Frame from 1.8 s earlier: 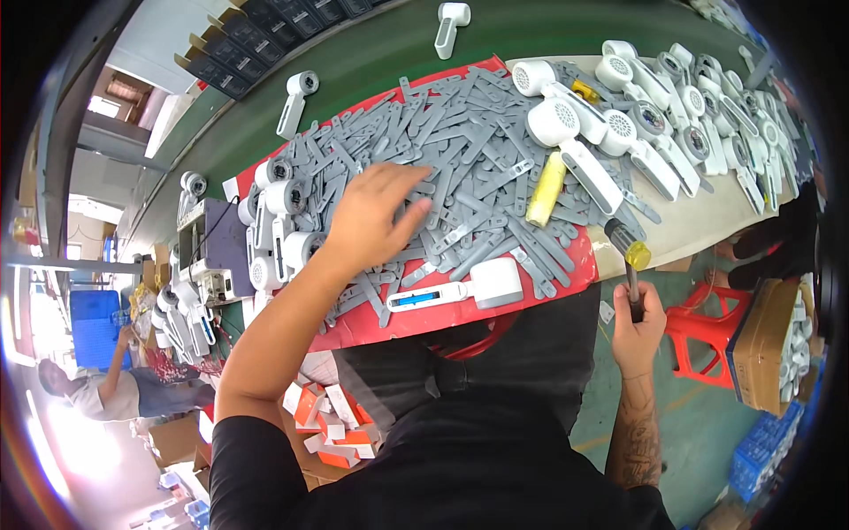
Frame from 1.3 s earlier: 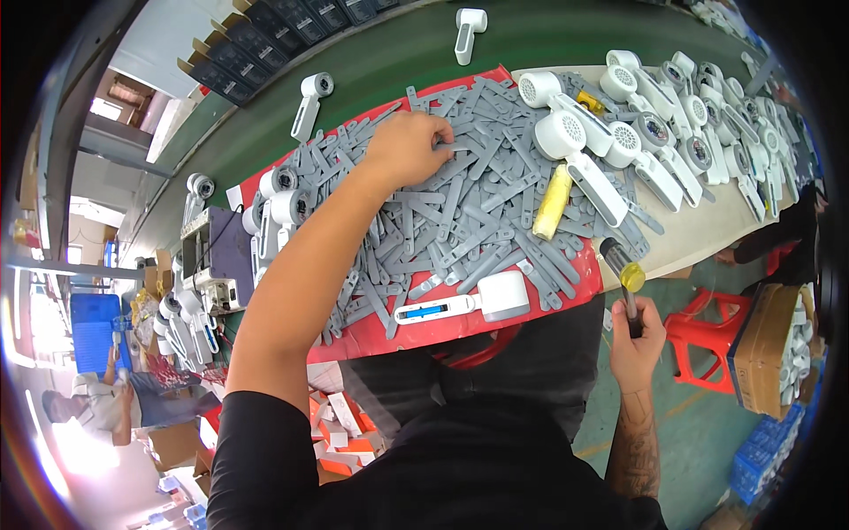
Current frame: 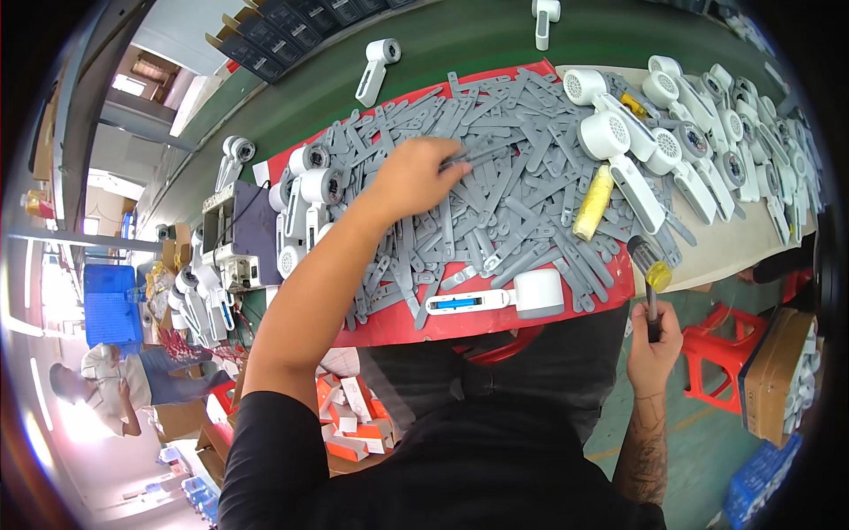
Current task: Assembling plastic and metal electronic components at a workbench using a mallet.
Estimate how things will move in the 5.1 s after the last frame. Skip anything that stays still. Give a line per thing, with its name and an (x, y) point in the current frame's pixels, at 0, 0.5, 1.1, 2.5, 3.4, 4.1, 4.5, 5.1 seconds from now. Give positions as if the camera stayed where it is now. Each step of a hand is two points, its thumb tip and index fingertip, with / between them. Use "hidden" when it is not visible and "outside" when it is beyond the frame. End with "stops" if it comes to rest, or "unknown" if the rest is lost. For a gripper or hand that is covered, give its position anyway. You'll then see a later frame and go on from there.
left hand: (465, 173)/(455, 162) (398, 165)/(398, 146) (351, 166)/(353, 141) (430, 189)/(419, 175) (460, 246)/(435, 184) (424, 212)/(426, 186) (441, 218)/(443, 211) (488, 232)/(459, 218)

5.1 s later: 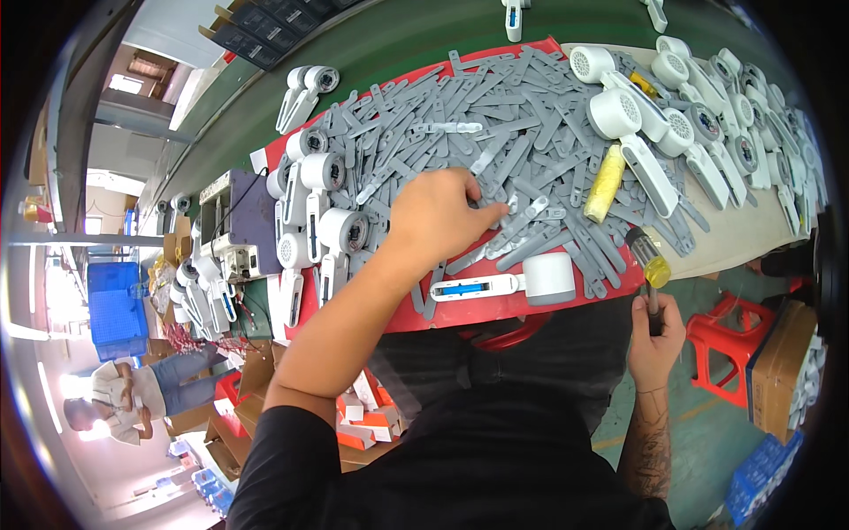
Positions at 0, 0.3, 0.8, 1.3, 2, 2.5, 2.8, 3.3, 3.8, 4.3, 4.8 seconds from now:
yellow-faced mallet: (650, 285) (642, 291) (606, 277) (580, 227) (573, 260) (576, 275) (588, 264) (519, 300) (551, 244) (494, 289) (522, 253)
white handheld fan: (508, 284) (508, 284) (508, 284) (512, 270) (507, 274) (507, 276) (504, 279) (502, 276) (496, 278) (501, 275) (490, 275)
grey plastic cover strip: hidden hidden (461, 195) (486, 260) (475, 278) (473, 280) (480, 280) (480, 277) (483, 275) stops
left hand: (497, 214)/(466, 200) (477, 207)/(463, 200) (476, 194)/(464, 185) (477, 257)/(489, 236) (495, 278)/(491, 265) (499, 283)/(490, 275) (476, 294)/(465, 264) (467, 296)/(451, 275) (467, 292)/(451, 240) (468, 294)/(441, 223) (467, 292)/(441, 230)
right hand: (640, 300)/(642, 307) (626, 305)/(631, 310) (591, 300)/(600, 303) (558, 278)/(584, 255) (588, 316)/(592, 283) (591, 341)/(584, 292) (601, 339)/(605, 303) (553, 339)/(571, 334) (569, 304)/(586, 306) (531, 334)/(551, 332) (547, 316)/(567, 315)

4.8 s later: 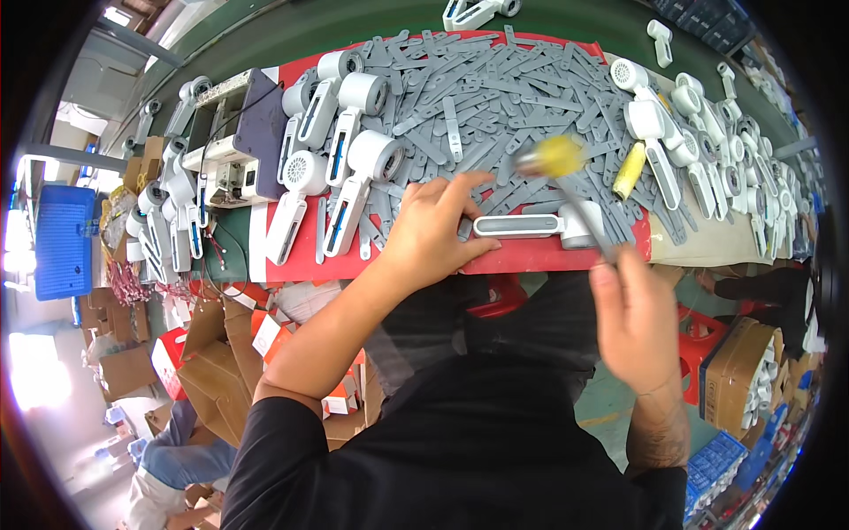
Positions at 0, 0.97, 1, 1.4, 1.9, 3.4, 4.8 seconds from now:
yellow-faced mallet: (581, 209) (698, 189) (698, 190) (701, 192) (704, 184) (696, 192) (656, 230)
white handheld fan: (544, 225) (644, 26) stops
white handheld fan: (483, 12) (483, 12) (605, 4) (653, 3) (535, 302) (547, 246) (558, 244)
white handheld fan: (455, 11) (455, 11) outside outside (528, 256) (536, 204) (544, 202)
left hand: (494, 246)/(487, 177) (473, 7)/outside (495, 15)/(474, 2) (517, 5)/outside (507, 308)/(520, 280) (486, 256)/(494, 222) (496, 252)/(483, 211)
right hand: (601, 268)/(611, 272) (697, 214)/(702, 220) (697, 215)/(702, 221) (698, 211)/(703, 219) (700, 207)/(703, 213) (670, 213)/(686, 212) (668, 207)/(683, 219)

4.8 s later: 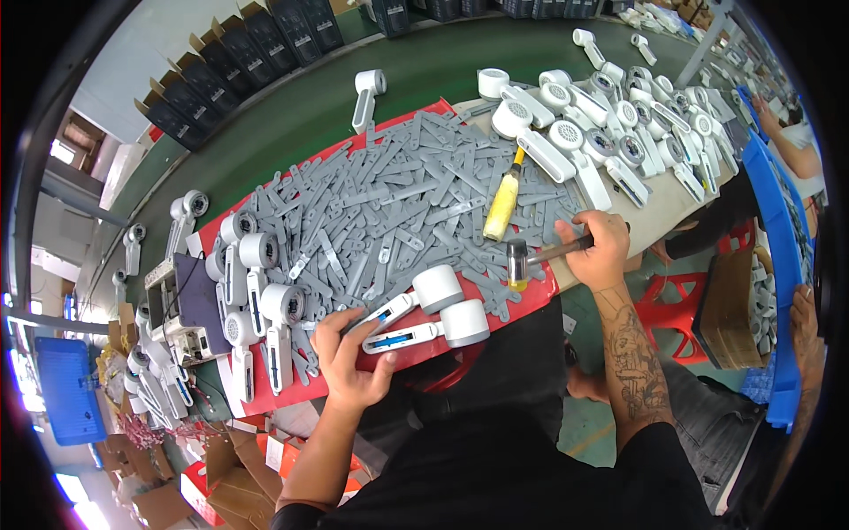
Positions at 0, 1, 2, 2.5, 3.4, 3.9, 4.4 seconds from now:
yellow-faced mallet: (554, 252) (539, 265) (538, 271) (541, 268) (544, 254) (544, 252) (549, 248)
grey plastic cover strip: hidden (530, 71) (518, 68) (426, 154) hidden hidden hidden
left hand: (396, 351)/(372, 322) (447, 123)/(440, 112) (505, 76)/(494, 71) (401, 168)/(406, 159) (377, 211)/(375, 198) (329, 233)/(329, 221) (335, 223)/(367, 203)

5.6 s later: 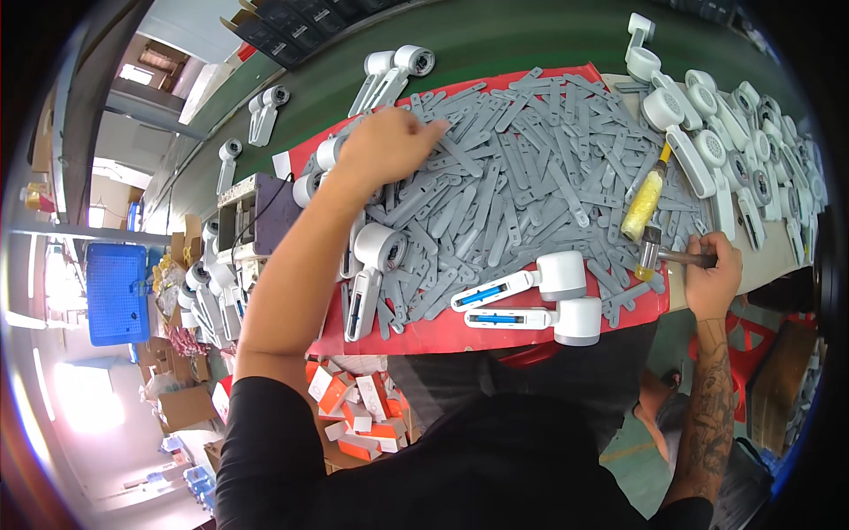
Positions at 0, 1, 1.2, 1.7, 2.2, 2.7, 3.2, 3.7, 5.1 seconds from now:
yellow-faced mallet: (674, 256) (650, 284) (644, 316) (584, 336) (602, 351) (546, 325) (512, 327) (536, 313) (688, 297)
white handheld fan: (543, 319) (549, 319) (550, 321) (553, 323) (535, 329) (537, 329) (534, 333) (530, 332) (494, 6)
white handheld fan: (401, 76) (401, 76) (401, 76) (401, 76) (401, 76) (401, 76) (401, 76) (401, 76) (544, 37)
left hand: (437, 140)/(418, 141) (529, 318)/(534, 309) (531, 320)/(537, 312) (523, 321)/(524, 311) (481, 326)/(482, 304) (487, 320)/(486, 300) (486, 325)/(480, 299) (488, 325)/(484, 288) (540, 62)/(514, 49)
right hand: (694, 241)/(703, 246) (668, 334)/(668, 312) (648, 364)/(643, 352) (617, 382)/(618, 344) (612, 387)/(616, 347) (592, 373)/(584, 336) (561, 366)/(549, 331) (583, 371)/(578, 327) (692, 338)/(695, 309)

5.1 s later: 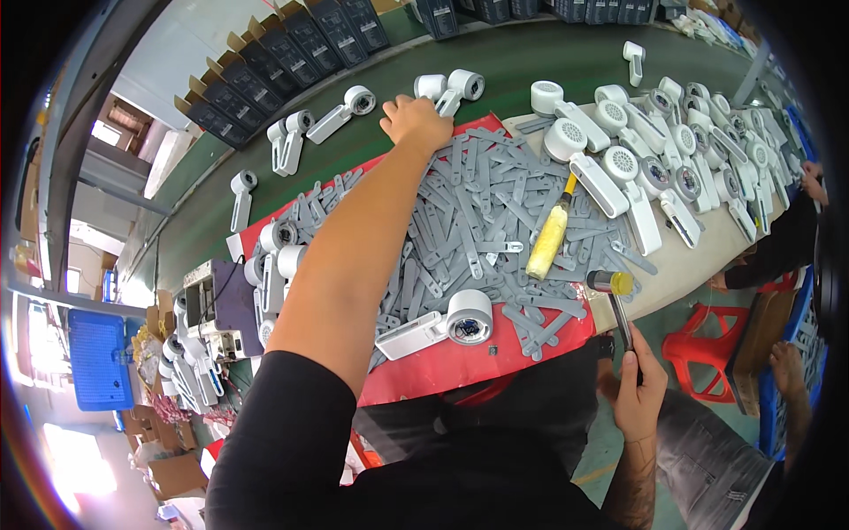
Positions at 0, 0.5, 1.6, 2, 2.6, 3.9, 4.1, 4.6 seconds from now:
yellow-faced mallet: (620, 315) (646, 343) (462, 358) (451, 363) (453, 355) (471, 358) (465, 357) (453, 347)
white handheld fan: (455, 94) (464, 349) (430, 372) (453, 364) (433, 374) (434, 369) (432, 374) (426, 382)
white handheld fan: (427, 93) (427, 93) (460, 90) (483, 93) (467, 87) (501, 72) stops
bunch of three white handheld fans: (288, 140) (288, 140) (288, 140) (288, 140) (288, 140) (334, 123) (376, 101) (440, 185)
left hand: (452, 120)/(429, 111) (416, 360)/(414, 328) (467, 114)/(467, 99) (450, 96)/(455, 92) (463, 109)/(458, 99) (339, 144)/(323, 137) (372, 137)/(353, 122) (443, 207)/(436, 178)
right hand: (631, 353)/(630, 324) (605, 362)/(617, 335) (462, 384)/(474, 348) (461, 385)/(469, 353) (464, 381)/(475, 350) stops

